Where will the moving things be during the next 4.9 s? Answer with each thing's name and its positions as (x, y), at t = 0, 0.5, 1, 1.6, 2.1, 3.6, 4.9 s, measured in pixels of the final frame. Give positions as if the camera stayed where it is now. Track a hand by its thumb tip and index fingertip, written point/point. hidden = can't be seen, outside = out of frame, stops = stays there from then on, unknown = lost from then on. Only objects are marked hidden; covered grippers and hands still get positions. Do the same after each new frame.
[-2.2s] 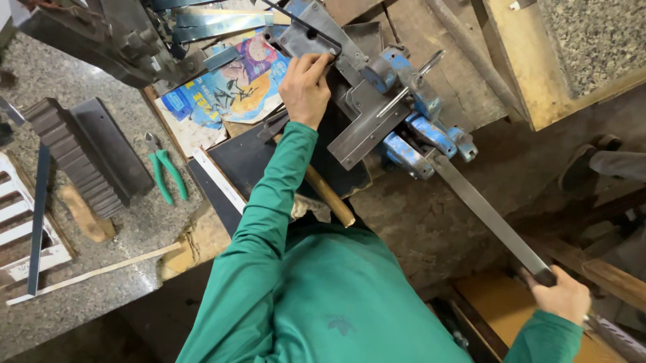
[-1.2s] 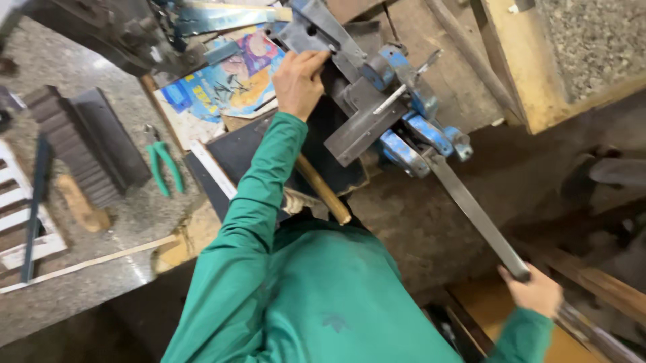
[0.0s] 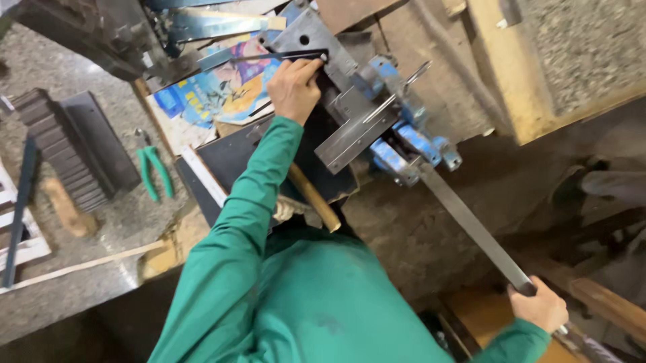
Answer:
bent blue steel strip: (283, 55) (285, 39) (280, 59) (223, 220) (133, 227) (152, 219) (128, 221)
long steel lever of bender: (475, 228) (475, 217) (466, 210) (443, 230) stops
white-faced wooden template block: (203, 175) (203, 175) (203, 175) (203, 175) (205, 181) (246, 155) (232, 185)
left hand: (310, 76)/(317, 64) (310, 69)/(323, 56) (305, 78)/(319, 72) (188, 217)/(195, 191) (94, 220)/(104, 191) (106, 209)/(113, 182) (87, 213)/(93, 209)
right hand: (500, 279)/(514, 274) (497, 270)/(514, 263) (488, 230)/(497, 223) (248, 229)/(240, 216) (213, 196)/(219, 173) (262, 167)/(263, 149) (236, 197)/(241, 176)

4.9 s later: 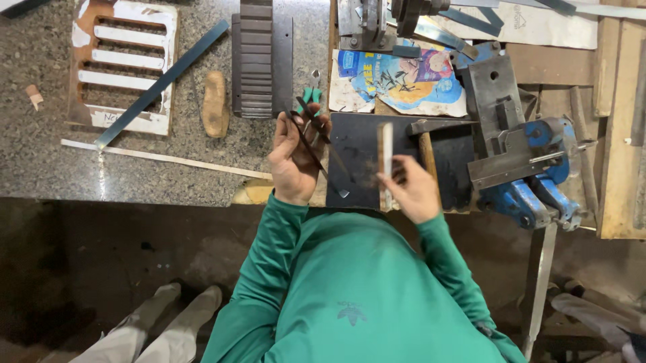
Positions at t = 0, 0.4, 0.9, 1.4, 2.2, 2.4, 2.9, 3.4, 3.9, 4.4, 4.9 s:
bent blue steel strip: (318, 147) (341, 145) (348, 153) (371, 147) (389, 139) (391, 140) (379, 158) (385, 178) (430, 165) (483, 82) (481, 79)
long steel lever of bender: (540, 287) (540, 287) (540, 287) (540, 287) (540, 287) (540, 287) (540, 287) (540, 287) (540, 287) (518, 273) (489, 295)
white-faced wooden template block: (386, 164) (365, 140) (360, 157) (373, 157) (385, 156) (387, 156) (386, 154) (399, 152) stops
left hand: (289, 121)/(298, 120) (320, 127)/(324, 110) (334, 140)/(346, 130) (363, 149)/(362, 126) (357, 134)/(357, 110) (360, 134)/(360, 111) (355, 133)/(351, 120) (352, 152)/(354, 152) (424, 164)/(433, 158) (469, 116)/(493, 113) (457, 96)/(476, 98)
right hand: (379, 176)/(390, 161) (361, 166)/(382, 133) (361, 187)/(373, 158) (386, 181)/(393, 156) (425, 197)/(436, 178) (426, 196)/(435, 180) (428, 200)/(418, 181) (421, 199)/(411, 195) (442, 200)/(435, 192) (518, 300)/(535, 302) (502, 343)/(515, 352)

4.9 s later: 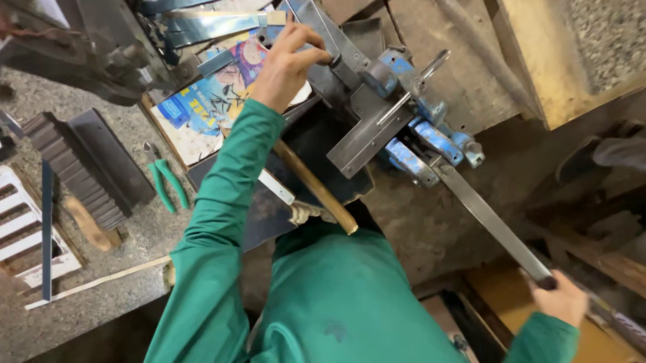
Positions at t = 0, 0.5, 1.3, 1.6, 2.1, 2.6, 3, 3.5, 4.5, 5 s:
bent blue steel strip: (318, 30) (312, 45) (312, 45) (326, 45) (328, 42) (282, 55) (132, 256) (145, 283) (127, 299) (132, 282)
long steel lever of bender: (495, 224) (492, 232) (479, 231) (480, 234) (482, 226) (491, 220) (474, 272) stops
white-faced wooden template block: (271, 184) (271, 184) (271, 184) (271, 184) (271, 184) (271, 184) (259, 182) (224, 217) (168, 275) (182, 273)
left hand: (307, 64)/(324, 58) (298, 63)/(316, 58) (304, 66)/(314, 61) (310, 64)/(318, 61) (306, 53)/(321, 52) (275, 98)/(271, 93) (114, 257)/(105, 250) (100, 275)/(91, 261) (84, 292)/(88, 272) (93, 280)/(101, 270)
right hand: (523, 270)/(544, 272) (529, 279)/(550, 275) (507, 276)/(531, 277) (507, 278)/(527, 280) (502, 266)/(519, 265) (499, 245)/(517, 236) (287, 205)/(285, 180) (256, 246)/(249, 219) (227, 283)/(196, 269) (225, 286)/(208, 267)

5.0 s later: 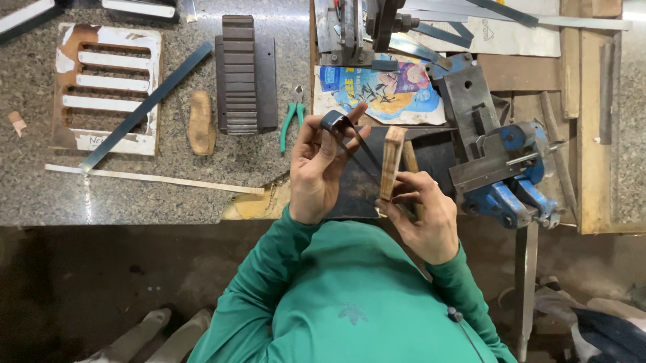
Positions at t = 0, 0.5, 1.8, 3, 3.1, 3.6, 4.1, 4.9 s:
bent blue steel strip: (358, 149) (363, 143) (373, 146) (382, 155) (379, 156) (382, 150) (394, 145) (401, 148)
white-faced wooden template block: (391, 164) (388, 151) (449, 135) (391, 162) (389, 163) (385, 159) (391, 157) (400, 159)
left hand: (328, 133)/(336, 129) (336, 133)/(347, 132) (338, 133)/(349, 133) (378, 163)/(373, 144) (382, 165)/(374, 142) (364, 147)/(362, 134) (335, 131)/(348, 124) (349, 142)/(355, 130)
right hand: (381, 201)/(399, 173) (386, 185)/(409, 161) (412, 167)/(441, 146) (392, 188)/(403, 160) (390, 187)/(401, 159) (396, 196)/(411, 162) (438, 191)/(438, 166) (448, 188)/(453, 162)

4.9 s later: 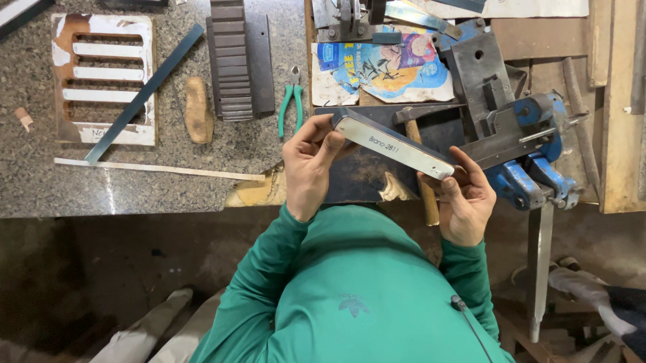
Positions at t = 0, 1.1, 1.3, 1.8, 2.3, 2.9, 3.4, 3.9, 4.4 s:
bent blue steel strip: (396, 136) (357, 145) (344, 147) (343, 150) (355, 136) (377, 139) (374, 138) (312, 146) (238, 137)
white-faced wooden template block: (394, 148) (354, 155) (341, 150) (340, 153) (352, 149) (375, 150) (372, 150) hidden hidden
wooden-handled hammer: (422, 169) (422, 169) (422, 169) (422, 169) (422, 169) (422, 169) (422, 169) (422, 169) (401, 153)
left hand: (337, 133)/(344, 119) (333, 120)/(331, 98) (323, 118)/(333, 104) (320, 125)/(330, 109) (315, 123)/(311, 99) (334, 135)/(328, 107) (330, 138)/(323, 110) (274, 128)/(284, 106) (240, 131)/(240, 120)
right hand: (447, 176)/(455, 148) (391, 195)/(404, 172) (376, 193)/(375, 175) (376, 192)/(371, 166) (400, 184)/(396, 167) (424, 176)/(417, 164) (420, 175)/(415, 162) (349, 189)/(353, 169) (398, 153)/(419, 132)

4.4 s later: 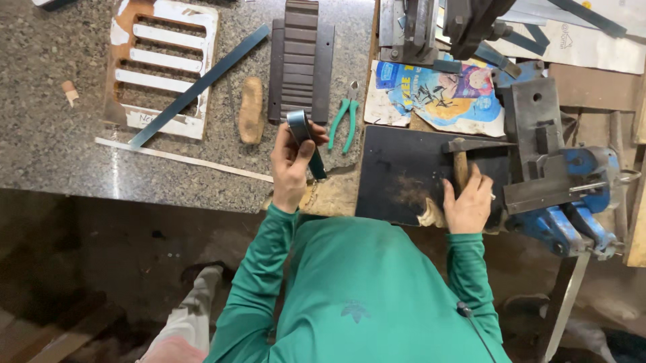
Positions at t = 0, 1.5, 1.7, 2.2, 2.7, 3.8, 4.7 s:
bent blue steel strip: (307, 144) (333, 176) (338, 177) (309, 175) (285, 184) (327, 199) (328, 185)
wooden-handled hammer: (462, 187) (410, 220) (413, 225) (422, 215) (421, 196) (416, 197) (350, 187)
left hand: (312, 140)/(311, 127) (338, 165)/(338, 156) (342, 172)/(342, 163) (312, 164)/(313, 158) (286, 174)/(287, 167) (330, 190)/(329, 182) (337, 186)/(332, 181)
right hand: (445, 181)/(472, 164) (402, 204)/(400, 200) (403, 209)/(402, 208) (406, 195)/(410, 176) (337, 142)/(357, 108) (411, 195)/(426, 170) (374, 199)/(354, 165)

